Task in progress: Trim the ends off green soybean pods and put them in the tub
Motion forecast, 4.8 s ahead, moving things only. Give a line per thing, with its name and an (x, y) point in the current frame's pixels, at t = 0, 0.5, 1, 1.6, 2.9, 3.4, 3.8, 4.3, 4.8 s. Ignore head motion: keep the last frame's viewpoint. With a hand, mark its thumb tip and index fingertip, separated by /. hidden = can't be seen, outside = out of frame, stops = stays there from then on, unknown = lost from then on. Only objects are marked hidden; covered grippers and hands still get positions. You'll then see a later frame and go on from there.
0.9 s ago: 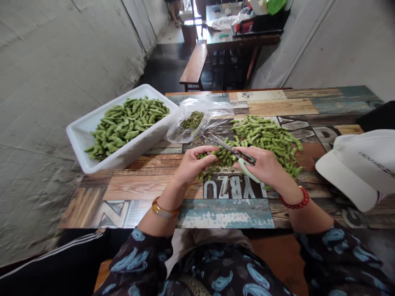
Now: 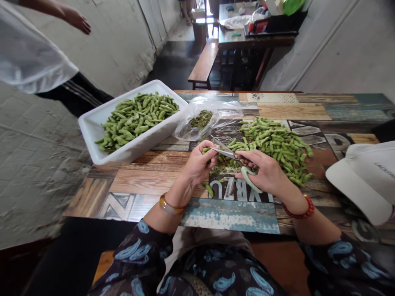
scissors with pale green handles: (238, 160) (239, 160) (239, 160) (249, 150) (249, 152) (267, 140) (261, 143) (255, 146) (244, 159)
handful of green soybean pods: (207, 151) (213, 155) (214, 155) (199, 165) (115, 100) hidden hidden hidden hidden
left hand: (221, 150)/(212, 150) (229, 155)/(227, 153) (229, 154)/(226, 157) (209, 155)/(203, 158) (134, 108)/(129, 101) (228, 146)/(228, 142) (231, 163)/(235, 161) (219, 157)/(218, 155) (222, 158)/(223, 157)
right hand: (237, 174)/(235, 154) (237, 174)/(235, 154) (237, 174)/(235, 157) (245, 161)/(245, 147) (245, 162)/(244, 147) (259, 148)/(261, 132) (255, 152)/(255, 135) (249, 158)/(249, 142) (239, 170)/(238, 151)

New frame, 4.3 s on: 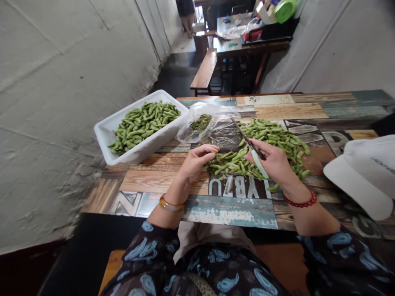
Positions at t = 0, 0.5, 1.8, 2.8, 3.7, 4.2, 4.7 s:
scissors with pale green handles: (250, 146) (240, 157) (236, 164) (233, 160) (233, 162) (232, 162) (262, 195)
left hand: (216, 156)/(215, 154) (218, 157)/(221, 156) (222, 163)/(222, 161) (213, 153)/(210, 152) (221, 159)/(221, 161) (221, 160)/(222, 160) (203, 173)/(203, 166)
right hand: (245, 157)/(245, 142) (236, 168)/(234, 151) (235, 174)/(230, 160) (231, 172)/(229, 154) (231, 174)/(228, 155) (232, 174)/(228, 159) (266, 201)/(248, 187)

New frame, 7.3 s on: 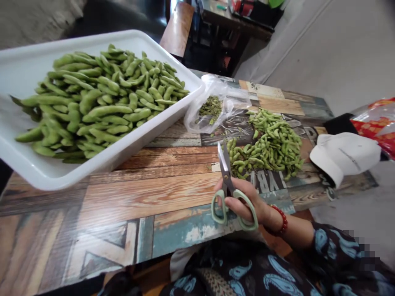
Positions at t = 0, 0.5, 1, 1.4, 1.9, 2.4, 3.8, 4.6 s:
scissors with pale green handles: (228, 187) (225, 180) (295, 176) (325, 168) (296, 157) (287, 150) (268, 157) (266, 159)
small bunch of green soybean pods: hidden hidden hidden hidden hidden (262, 136) (250, 151) (252, 151)
right hand: (223, 201)/(217, 195) (217, 185)/(211, 179) (297, 184)/(272, 167) (340, 169)/(298, 157) (296, 170)/(274, 142) (274, 156)/(283, 132) (259, 172)/(264, 151) (259, 173)/(258, 155)

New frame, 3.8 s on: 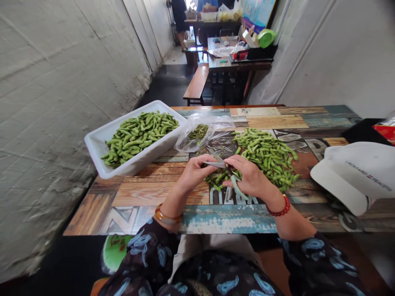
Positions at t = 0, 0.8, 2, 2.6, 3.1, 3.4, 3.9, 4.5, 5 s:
scissors with pale green handles: (228, 170) (229, 172) (233, 167) (231, 168) (232, 170) (232, 171) (231, 170) (239, 164) (236, 163)
small bunch of green soybean pods: (204, 164) (207, 164) (211, 159) (212, 162) stops
left hand: (220, 167)/(220, 167) (221, 168)/(220, 170) (215, 159)/(211, 157) (217, 161)/(215, 159) (224, 166)/(223, 164) (226, 167)/(224, 166) (225, 167)/(225, 166) (215, 162)/(215, 164) (215, 170)/(215, 169)
right hand: (224, 183)/(221, 165) (225, 183)/(220, 168) (227, 176)/(227, 159) (225, 179)/(226, 160) (225, 180)/(225, 162) (225, 183)/(225, 163) (226, 182)/(225, 164) (231, 173)/(232, 156) (230, 173)/(231, 157)

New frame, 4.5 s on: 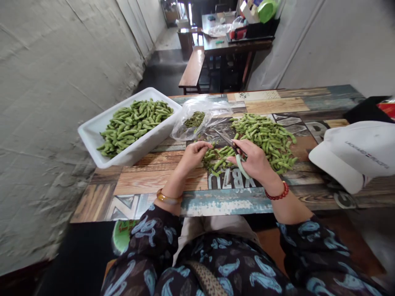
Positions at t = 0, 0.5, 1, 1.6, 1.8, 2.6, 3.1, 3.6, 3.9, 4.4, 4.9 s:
scissors with pale green handles: (235, 149) (232, 148) (228, 154) (226, 156) (226, 156) (233, 149) (228, 154) (227, 155) (227, 156) (235, 147) (236, 147)
small bunch of green soybean pods: (209, 148) (210, 149) (203, 149) (206, 151) (205, 151) (205, 150) (207, 150) (207, 150) (207, 151) (203, 151) (216, 160)
left hand: (210, 148)/(211, 151) (212, 157)/(212, 156) (217, 150)/(215, 149) (222, 152)/(219, 153) (222, 153)/(218, 153) (213, 145)/(208, 148) (219, 151)/(216, 150) (220, 152)/(218, 151) (220, 152)/(217, 153) (209, 145)/(211, 143) (222, 163)/(221, 165)
right hand: (227, 158)/(228, 141) (226, 158)/(227, 142) (222, 166)/(220, 147) (222, 168)/(220, 150) (222, 168)/(220, 150) (226, 160)/(227, 141) (221, 166)/(221, 148) (221, 168)/(221, 150) (222, 167)/(220, 150) (228, 158)/(227, 142) (229, 156)/(229, 140)

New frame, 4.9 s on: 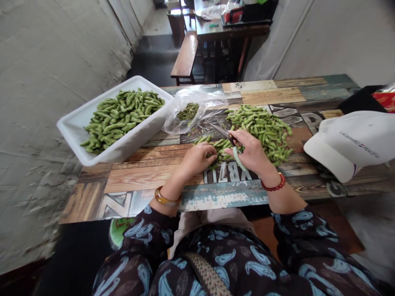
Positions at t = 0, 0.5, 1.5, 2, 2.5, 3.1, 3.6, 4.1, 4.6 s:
scissors with pale green handles: (231, 140) (231, 142) (224, 150) (225, 149) stops
small bunch of green soybean pods: (211, 154) (206, 145) (202, 147) (204, 145) (202, 141) (200, 142) (206, 146) (208, 146) (209, 145)
left hand: (217, 158)/(216, 159) (213, 144)/(209, 149) (217, 150)/(217, 151) (215, 149)/(213, 150) (207, 141)/(200, 139) (204, 138)/(206, 131) (211, 142)/(214, 145) (213, 141)/(214, 145) (215, 142)/(215, 145)
right hand: (224, 150)/(224, 133) (224, 150)/(224, 134) (219, 164)/(216, 145) (223, 158)/(218, 146) (218, 157)/(219, 139) (219, 156)/(219, 138) (218, 157)/(218, 141) (217, 159)/(216, 141) (216, 160)/(215, 142)

